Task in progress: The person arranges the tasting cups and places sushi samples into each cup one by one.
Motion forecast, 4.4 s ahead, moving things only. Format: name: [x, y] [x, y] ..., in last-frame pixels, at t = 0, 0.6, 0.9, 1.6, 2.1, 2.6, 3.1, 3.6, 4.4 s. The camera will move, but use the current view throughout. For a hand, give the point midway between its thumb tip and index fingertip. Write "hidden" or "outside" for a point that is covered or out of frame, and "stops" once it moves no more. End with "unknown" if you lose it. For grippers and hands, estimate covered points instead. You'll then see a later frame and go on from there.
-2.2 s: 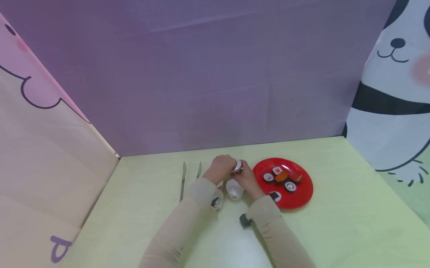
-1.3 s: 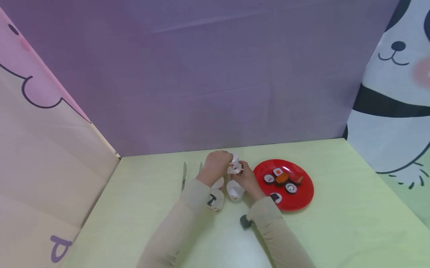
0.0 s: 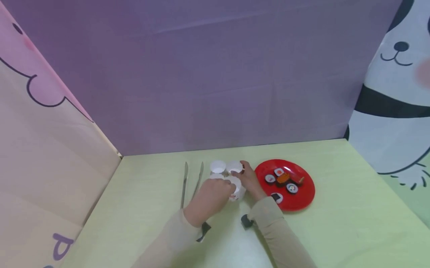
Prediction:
white paper tasting cup: [234, 187] [236, 200] [238, 203] [241, 203] [240, 200] [239, 201] [235, 202] stops
left hand: [227, 191] [232, 203] [233, 207] [236, 209] [238, 206] [235, 200] [226, 192] [208, 184] [189, 186]
right hand: [238, 167] [237, 167] [237, 166] [237, 166] [237, 166] [237, 164] [238, 161] [251, 156] [289, 156]

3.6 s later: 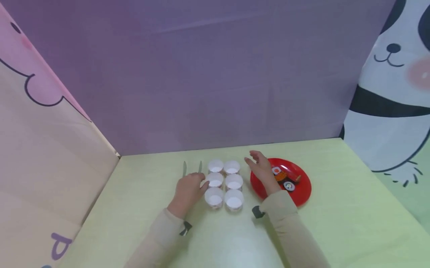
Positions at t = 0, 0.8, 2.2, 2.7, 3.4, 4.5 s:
metal tongs: [192, 171] [192, 171] [188, 189] [186, 189] [183, 186] [182, 175]
left hand: [207, 183] [188, 185] [190, 200] [187, 200] [180, 195] [181, 181]
right hand: [249, 155] [286, 155] [307, 175] stops

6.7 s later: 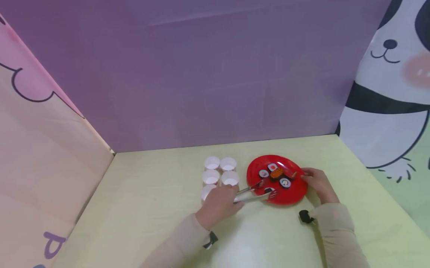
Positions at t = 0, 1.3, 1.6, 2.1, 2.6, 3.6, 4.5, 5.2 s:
metal tongs: [245, 196] [244, 195] [243, 193] [240, 187] [226, 176] [195, 169] stops
white rice ball sushi with black seaweed patch: [269, 192] [267, 189] [267, 187] [264, 178] [249, 163] [215, 154] [212, 158] [212, 160]
left hand: [240, 200] [240, 199] [239, 197] [235, 193] [222, 180] [192, 176] stops

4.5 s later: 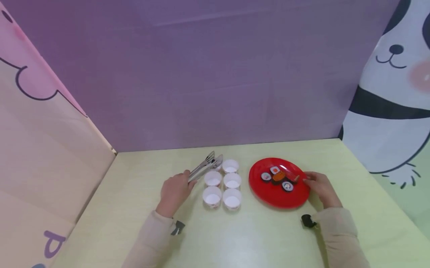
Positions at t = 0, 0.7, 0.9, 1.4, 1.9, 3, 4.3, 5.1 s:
metal tongs: [197, 173] [198, 173] [198, 174] [198, 174] [198, 173] [218, 173] [246, 182] [248, 183]
left hand: [194, 180] [195, 180] [195, 180] [195, 180] [195, 180] [213, 181] [239, 191] [240, 192]

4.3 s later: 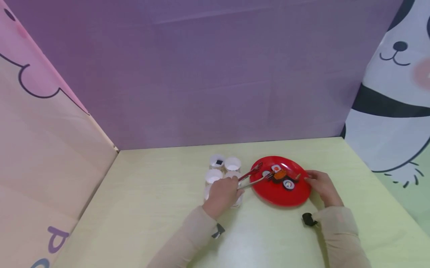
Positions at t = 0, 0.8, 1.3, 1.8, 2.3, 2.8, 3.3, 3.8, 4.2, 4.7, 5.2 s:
metal tongs: [247, 181] [249, 182] [248, 180] [238, 175] [224, 170] [214, 172] stops
round maki sushi roll: [267, 175] [267, 174] [266, 171] [258, 165] [244, 158] [234, 160] [233, 161] [233, 161] [233, 162] [233, 167] [233, 167]
left hand: [240, 189] [241, 190] [240, 188] [233, 182] [220, 177] [210, 179] stops

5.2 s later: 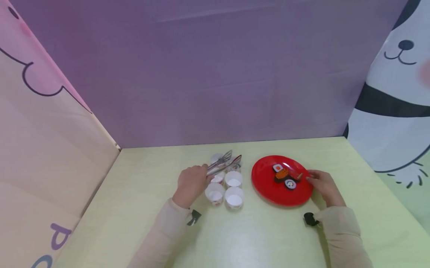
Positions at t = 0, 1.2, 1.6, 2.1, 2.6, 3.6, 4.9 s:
metal tongs: [216, 168] [246, 174] [253, 178] [259, 180] [261, 181] [263, 181] [257, 179]
left hand: [210, 177] [240, 181] [246, 185] [250, 187] [253, 188] [254, 190] [248, 188]

